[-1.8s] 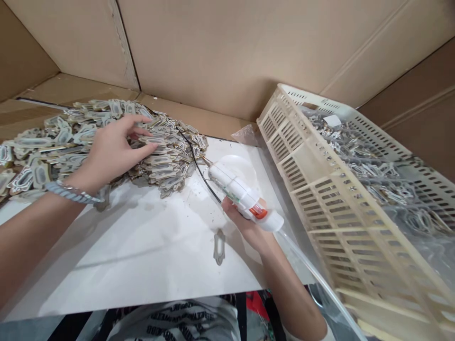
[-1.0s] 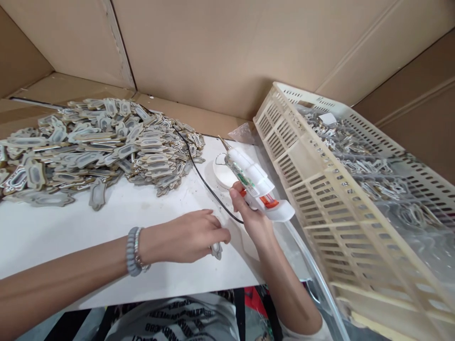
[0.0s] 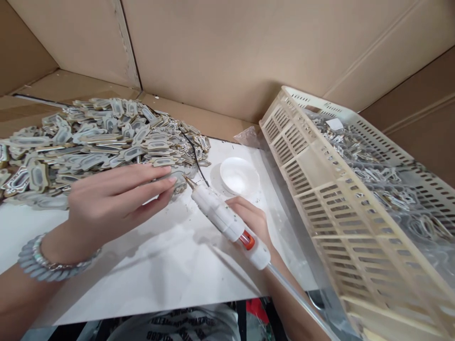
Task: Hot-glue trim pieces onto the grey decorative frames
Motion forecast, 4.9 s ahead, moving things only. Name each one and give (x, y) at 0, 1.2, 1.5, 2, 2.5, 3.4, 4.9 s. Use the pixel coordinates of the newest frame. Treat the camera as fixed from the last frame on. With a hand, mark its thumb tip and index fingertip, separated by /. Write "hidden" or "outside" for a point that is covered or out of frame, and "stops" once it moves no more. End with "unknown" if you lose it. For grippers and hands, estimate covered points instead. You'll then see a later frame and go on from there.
white hot glue gun: (227, 224) (223, 221) (224, 220) (240, 206) (249, 200) hidden (229, 223)
grey decorative frame: (169, 180) (164, 179) (165, 179) (185, 189) (213, 222) (165, 178) (162, 182)
left hand: (170, 189)/(172, 188) (168, 190)/(169, 189) (167, 190)/(170, 191) (177, 197)/(178, 198) (207, 227)/(198, 211) (176, 188)/(166, 169) (168, 190)/(157, 179)
right hand: (225, 220)/(219, 224) (224, 221)/(217, 223) (224, 221)/(218, 222) (224, 211)/(226, 213) (216, 228)/(213, 214) unknown

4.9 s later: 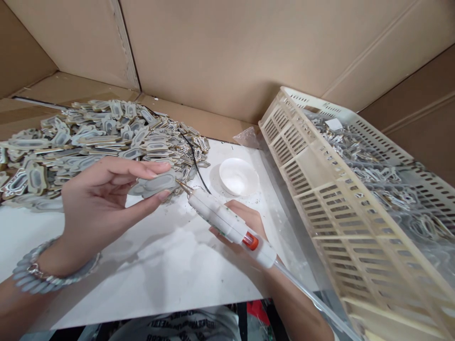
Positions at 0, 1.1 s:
white hot glue gun: (229, 224) (243, 199)
grey decorative frame: (159, 184) (142, 131)
left hand: (167, 192)/(155, 180) (159, 136)/(134, 117)
right hand: (214, 225)/(217, 230) (224, 206)/(238, 219)

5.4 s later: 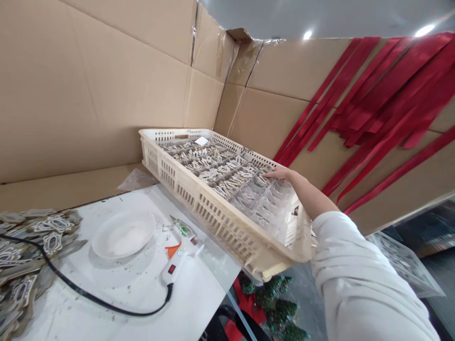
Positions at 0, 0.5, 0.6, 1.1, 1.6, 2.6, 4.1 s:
bunch of grey decorative frames: hidden (270, 151) (260, 163) outside outside outside outside

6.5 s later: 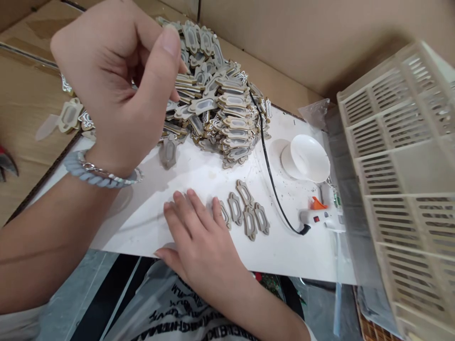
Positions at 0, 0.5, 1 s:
right hand: (153, 251)/(163, 207) (164, 213)/(157, 196) (144, 243)/(134, 224)

